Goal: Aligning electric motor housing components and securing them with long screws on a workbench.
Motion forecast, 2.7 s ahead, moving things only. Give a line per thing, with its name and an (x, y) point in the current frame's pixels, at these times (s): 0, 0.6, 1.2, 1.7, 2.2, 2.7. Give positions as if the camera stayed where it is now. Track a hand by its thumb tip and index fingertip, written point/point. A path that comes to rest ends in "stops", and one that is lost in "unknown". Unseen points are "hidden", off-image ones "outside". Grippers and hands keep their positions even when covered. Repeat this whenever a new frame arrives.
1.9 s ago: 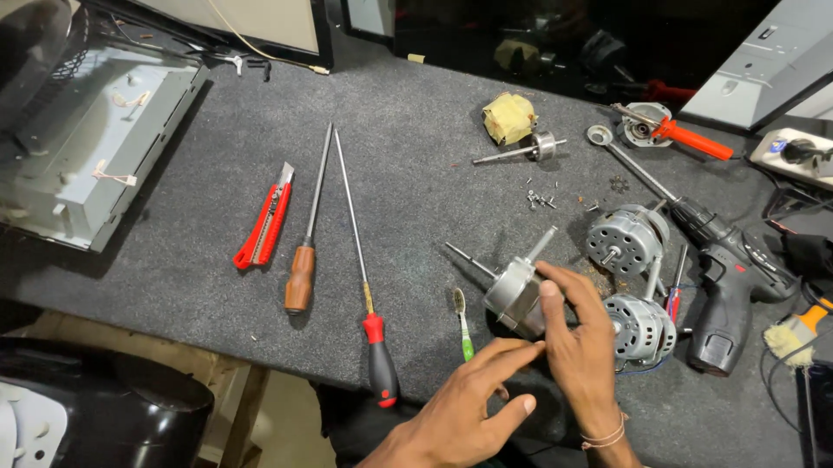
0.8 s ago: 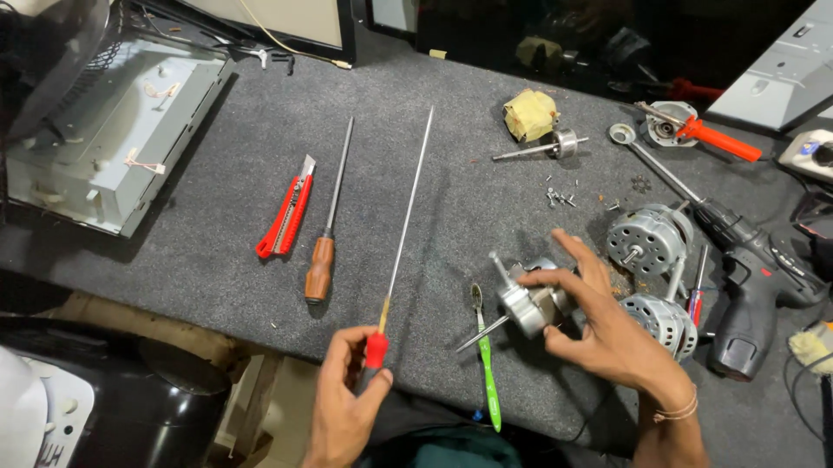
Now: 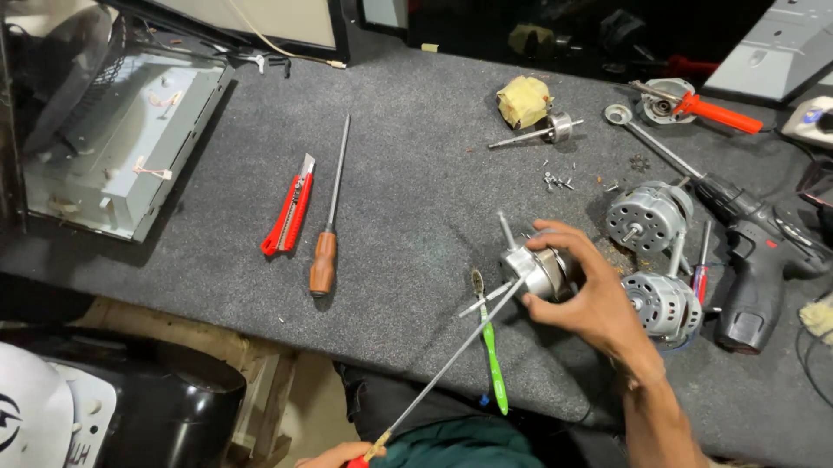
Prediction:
silver electric motor with shaft: (539, 272) (524, 208) (537, 210) stops
long screwdriver with red and black handle: (418, 399) (425, 366) (436, 362) (428, 359) (421, 360) (414, 373)
left hand: (356, 466)/(382, 449) (394, 435)/(404, 414) (396, 424)/(416, 403) (390, 425)/(395, 394) (386, 435)/(386, 397) (372, 444)/(375, 411)
right hand: (529, 300)/(530, 248) (524, 238)/(512, 184) (526, 235)/(537, 189) (529, 235)/(535, 188) (530, 239)/(533, 185) (523, 232)/(536, 187)

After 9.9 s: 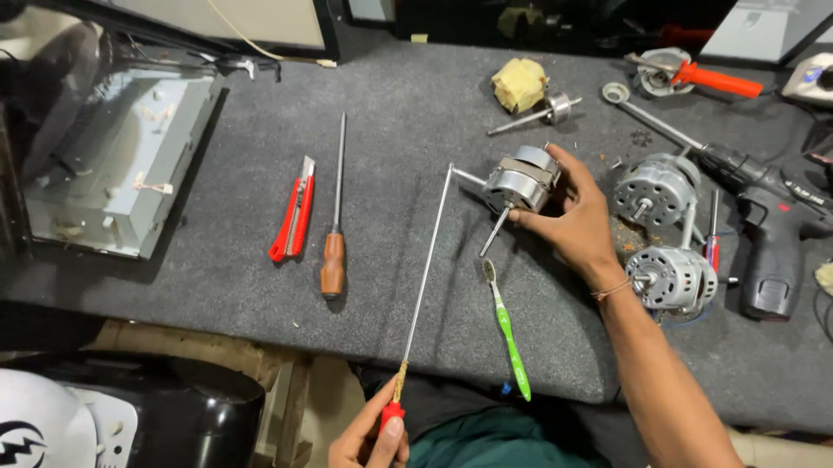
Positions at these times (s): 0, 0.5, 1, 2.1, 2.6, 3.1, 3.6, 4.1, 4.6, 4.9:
silver electric motor with shaft: (523, 179) (510, 151) (488, 171) (485, 167) (466, 177) stops
long screwdriver with red and black handle: (410, 339) (432, 331) (407, 337) (415, 331) (405, 341) (415, 343) (419, 342) (421, 345) (408, 338) (403, 336)
left hand: (398, 419)/(398, 377) (415, 413)/(418, 370) (396, 416)/(400, 377) (394, 413)/(397, 368) (385, 421)/(389, 378) (396, 417)/(401, 378) (398, 418)/(409, 382) (393, 422)/(417, 386) (392, 410)/(394, 373) (387, 405)/(384, 372)
right hand: (510, 215)/(546, 149) (494, 158)/(517, 110) (467, 177)/(466, 145) (484, 185)/(475, 127) (456, 191)/(442, 154) (467, 192)/(450, 150) (469, 192)/(449, 153) (464, 194)/(442, 156) (466, 192)/(442, 154) (446, 196)/(442, 154)

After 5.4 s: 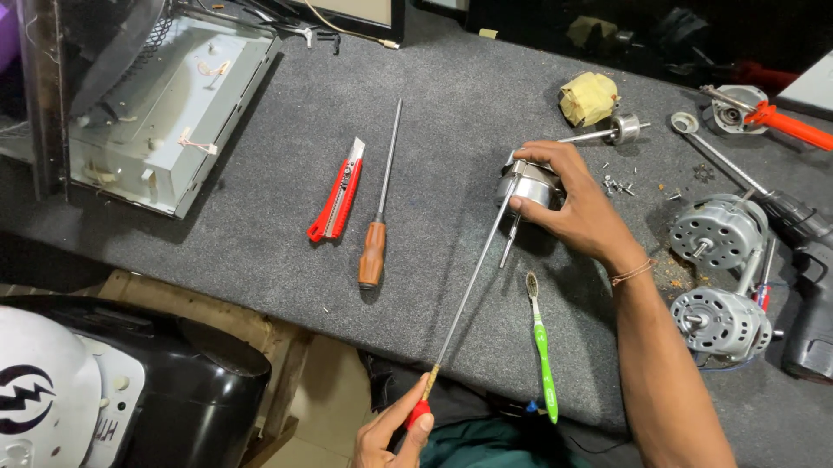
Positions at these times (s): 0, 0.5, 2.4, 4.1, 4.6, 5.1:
long screwdriver with red and black handle: (448, 339) (454, 345) (443, 339) (460, 349) (450, 353) (443, 357)
left hand: (428, 416)/(425, 377) (425, 423)/(440, 388) (389, 432)/(417, 403) (429, 429)/(443, 394) unknown
right hand: (513, 202)/(514, 158) (513, 203)/(515, 158) (513, 188)/(525, 159) (553, 163)/(530, 155) (543, 163)/(521, 161) (532, 158)/(514, 156)

